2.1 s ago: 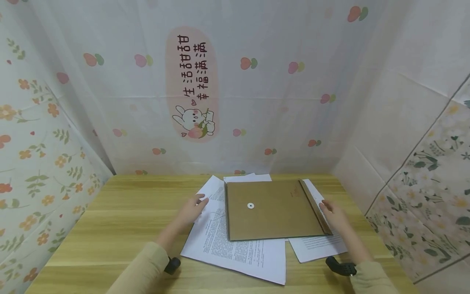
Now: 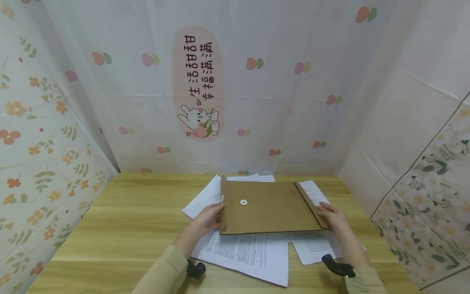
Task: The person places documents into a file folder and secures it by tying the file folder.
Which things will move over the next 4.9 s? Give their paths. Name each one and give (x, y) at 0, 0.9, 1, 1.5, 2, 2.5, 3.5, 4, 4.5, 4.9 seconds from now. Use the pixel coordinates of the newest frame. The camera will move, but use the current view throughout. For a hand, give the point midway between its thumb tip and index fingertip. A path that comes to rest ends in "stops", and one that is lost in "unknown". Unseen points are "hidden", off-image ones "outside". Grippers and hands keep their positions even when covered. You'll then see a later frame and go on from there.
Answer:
brown string-tie file folder: (270, 207) (260, 191) (259, 188) (252, 188) (234, 194) (225, 205) (211, 210) (185, 204) (170, 205) (158, 209)
left hand: (227, 205) (218, 198) (218, 198) (209, 200) (181, 196) (179, 206) (176, 213) (154, 218) (147, 222) (140, 229)
right hand: (322, 208) (311, 198) (302, 198) (270, 206) (263, 209) (258, 210) (244, 207) (227, 221) (223, 221) (212, 225)

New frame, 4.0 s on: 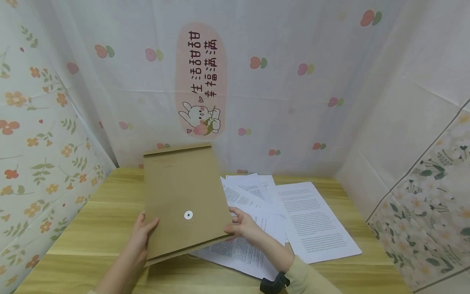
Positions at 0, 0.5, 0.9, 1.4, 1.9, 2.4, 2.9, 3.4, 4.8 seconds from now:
brown string-tie file folder: (184, 201) (169, 202) (157, 205) (151, 215) stops
left hand: (153, 215) (146, 218) (138, 225) (137, 234) (141, 240) (138, 246) (138, 249) (163, 233) (169, 243)
right hand: (226, 219) (222, 219) (211, 223) (207, 226) (208, 221) (210, 212) (212, 215) (205, 225) (204, 226)

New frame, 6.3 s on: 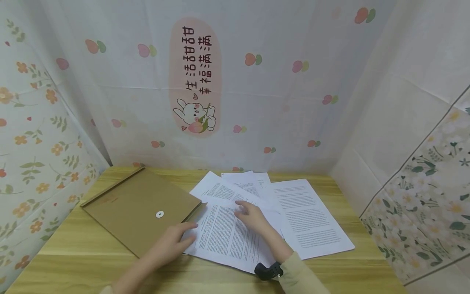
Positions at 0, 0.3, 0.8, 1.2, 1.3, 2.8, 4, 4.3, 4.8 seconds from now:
stack of printed white pages: (234, 231) (234, 231) (234, 231) (234, 231) (234, 233) (247, 235) (249, 210) (256, 206) (259, 211)
left hand: (198, 233) (206, 233) (215, 235) (215, 232) (213, 231) (201, 224) (207, 205) (206, 208) (211, 198)
right hand: (237, 208) (250, 205) (269, 210) (276, 217) (277, 219) (290, 220) (291, 212) (295, 210) (303, 212)

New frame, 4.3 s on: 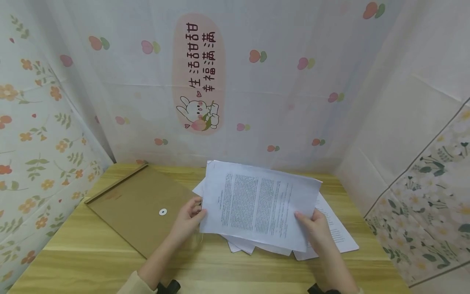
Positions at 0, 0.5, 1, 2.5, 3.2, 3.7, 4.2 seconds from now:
stack of printed white pages: (259, 205) (263, 210) (257, 217) (250, 204) (240, 222) (237, 233) (237, 238)
left hand: (209, 206) (214, 196) (212, 201) (208, 206) (188, 211) (174, 229) (168, 236)
right hand: (298, 210) (307, 212) (306, 210) (293, 221) (282, 228) (277, 236) (276, 238)

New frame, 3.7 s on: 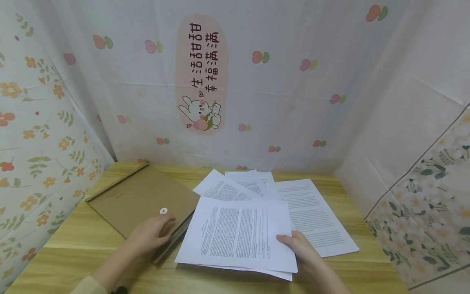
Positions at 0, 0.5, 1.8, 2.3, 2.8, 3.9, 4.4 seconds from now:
stack of printed white pages: (238, 233) (238, 238) (226, 232) (210, 232) (194, 231) (182, 224) (180, 223)
left hand: (175, 229) (169, 235) (168, 242) stops
right hand: (277, 236) (277, 239) (264, 236) (243, 237) (230, 241) (202, 234) (196, 227)

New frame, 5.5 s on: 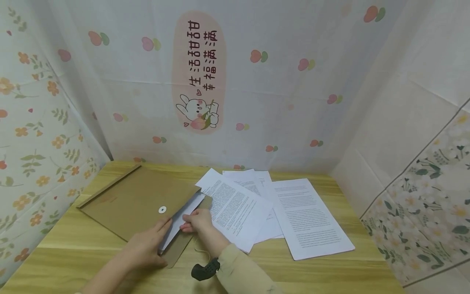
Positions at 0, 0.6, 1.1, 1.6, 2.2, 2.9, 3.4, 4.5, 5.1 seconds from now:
stack of printed white pages: (231, 208) (231, 208) (231, 208) (231, 208) (231, 208) (231, 208) (231, 208) (241, 209) (256, 203)
left hand: (170, 242) (170, 242) (171, 243) (177, 244) (188, 228) (205, 227) (208, 229) (222, 230) (242, 229)
right hand: (187, 217) (186, 216) (184, 217) (191, 217) (211, 209) (244, 194) (254, 189) (261, 198) (281, 190)

